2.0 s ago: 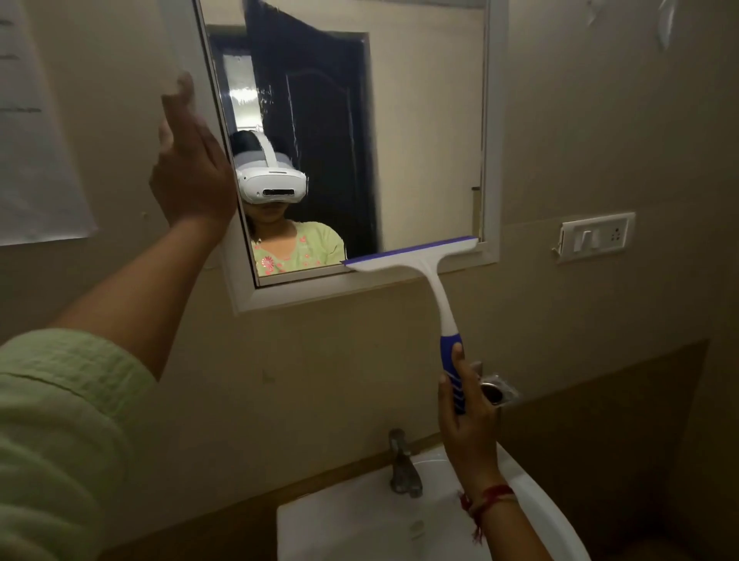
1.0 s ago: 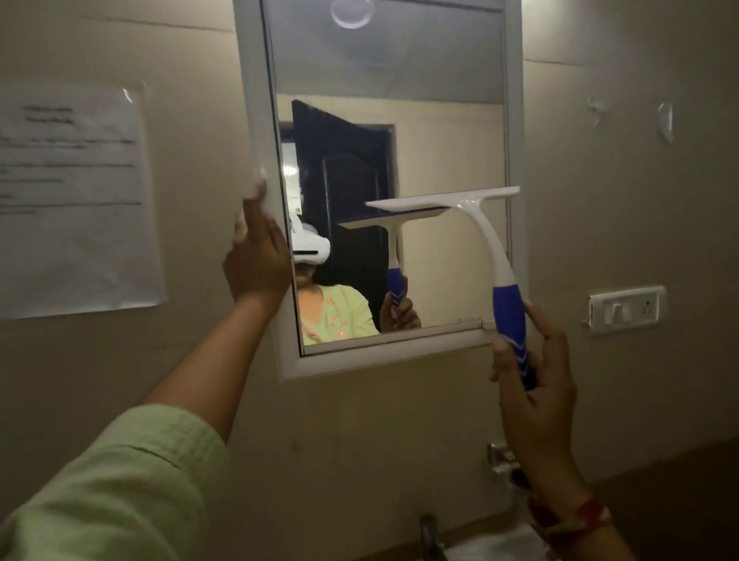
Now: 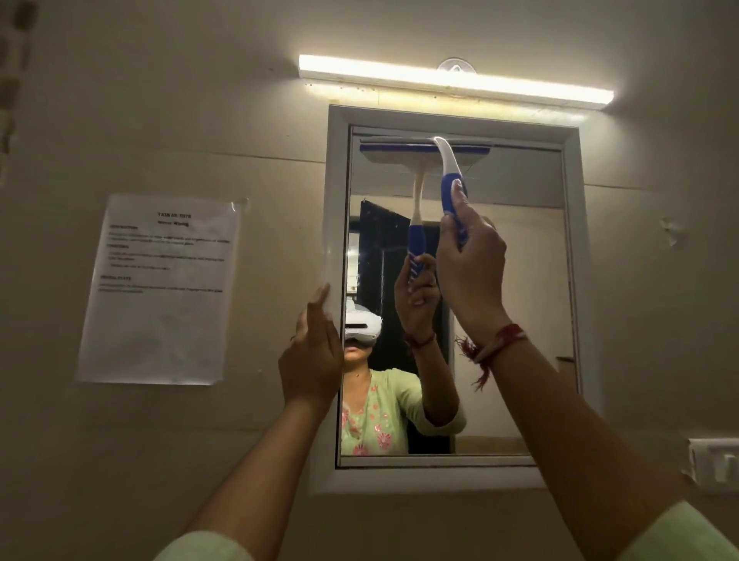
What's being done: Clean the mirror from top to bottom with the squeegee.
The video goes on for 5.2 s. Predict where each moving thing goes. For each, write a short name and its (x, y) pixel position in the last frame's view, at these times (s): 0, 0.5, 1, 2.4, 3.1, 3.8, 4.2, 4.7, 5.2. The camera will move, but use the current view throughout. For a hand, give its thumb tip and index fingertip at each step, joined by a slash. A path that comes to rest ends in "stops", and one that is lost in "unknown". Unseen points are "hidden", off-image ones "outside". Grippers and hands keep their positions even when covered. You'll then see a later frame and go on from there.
white and blue squeegee: (450, 171) (440, 175) (438, 187) (438, 310) (438, 409) (439, 518) (439, 542) outside (518, 406)
left hand: (330, 316)/(328, 288) (330, 317)/(327, 289) (328, 317)/(326, 289) (326, 316)/(322, 290) (324, 314)/(322, 289) (325, 313)/(321, 288) (322, 312)/(317, 289) (321, 314)/(313, 290) (324, 315)/(320, 289)
right hand: (445, 213)/(461, 184) (425, 220)/(450, 181) (424, 234)/(450, 192) (422, 376)/(455, 330) (413, 490)/(445, 439) outside/(445, 554) outside outside (511, 490)/(538, 444)

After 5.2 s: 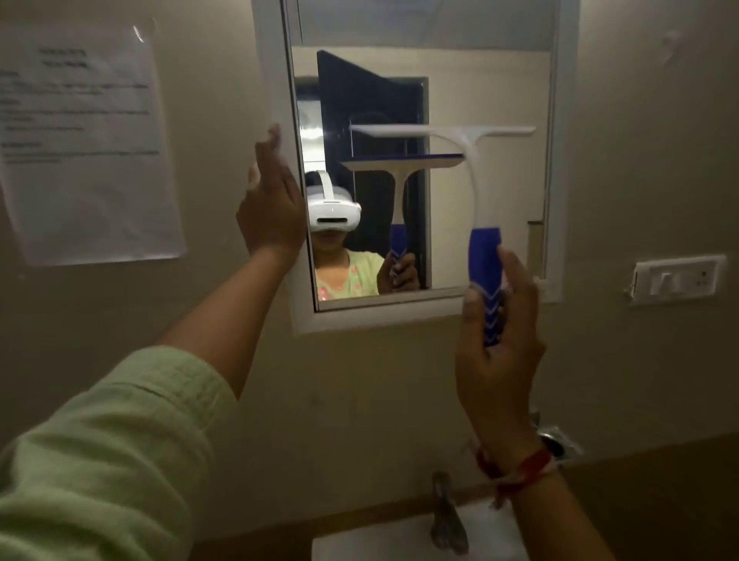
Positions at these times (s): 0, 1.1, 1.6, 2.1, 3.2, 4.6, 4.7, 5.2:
white and blue squeegee: (484, 217) outside outside (482, 27) (481, 199) (476, 357) (477, 360) (522, 294)
right hand: (473, 293)/(500, 251) (471, 21)/outside (464, 36)/outside (467, 100)/(496, 51) (467, 267)/(492, 225) (466, 424)/(485, 383) (466, 429)/(483, 388) (499, 359)/(522, 321)

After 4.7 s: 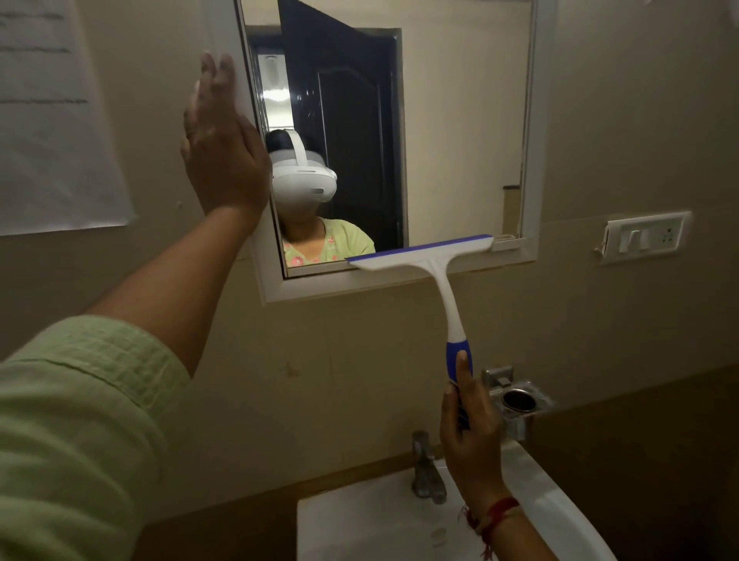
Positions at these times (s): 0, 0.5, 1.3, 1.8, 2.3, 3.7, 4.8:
white and blue squeegee: (454, 322) (499, 250) outside outside outside (508, 145) (496, 297)
left hand: (232, 112)/(212, 56) (236, 107)/(227, 72) (239, 109)/(218, 67) (238, 109)/(221, 74) (236, 110)/(228, 72) (237, 123)/(232, 88) (234, 122)/(229, 96)
right hand: (443, 389)/(460, 349) (476, 319)/(499, 279) outside outside outside (493, 217)/(524, 169) (482, 361)/(507, 322)

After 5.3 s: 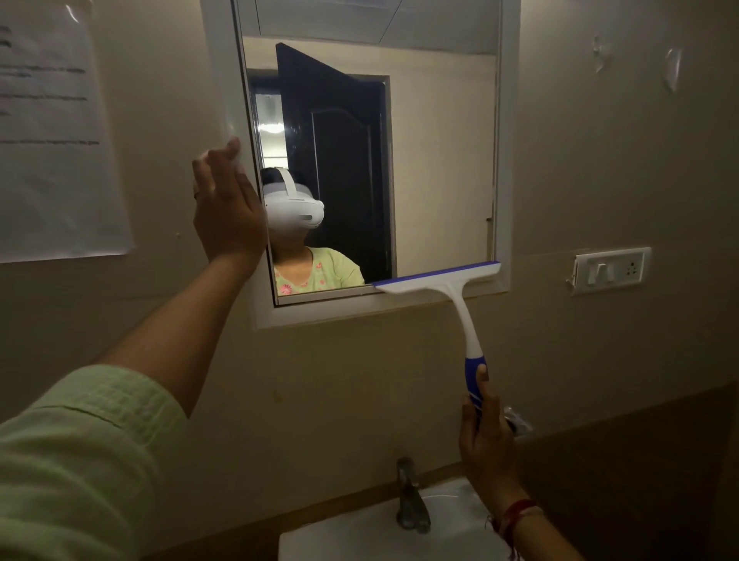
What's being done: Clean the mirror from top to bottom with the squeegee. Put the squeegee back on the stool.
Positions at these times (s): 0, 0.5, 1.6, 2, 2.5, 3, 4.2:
white and blue squeegee: (471, 341) (470, 344) (390, 200) (437, 203) (477, 294) (401, 521) outside
left hand: (233, 166)/(231, 145) (234, 167)/(232, 146) (236, 165)/(233, 146) (240, 167)/(236, 146) (247, 312)/(231, 293) outside outside
right hand: (460, 402)/(474, 363) (458, 408)/(474, 372) (384, 272)/(412, 225) (435, 279)/(458, 229) (508, 383)/(498, 319) outside/(447, 545) outside

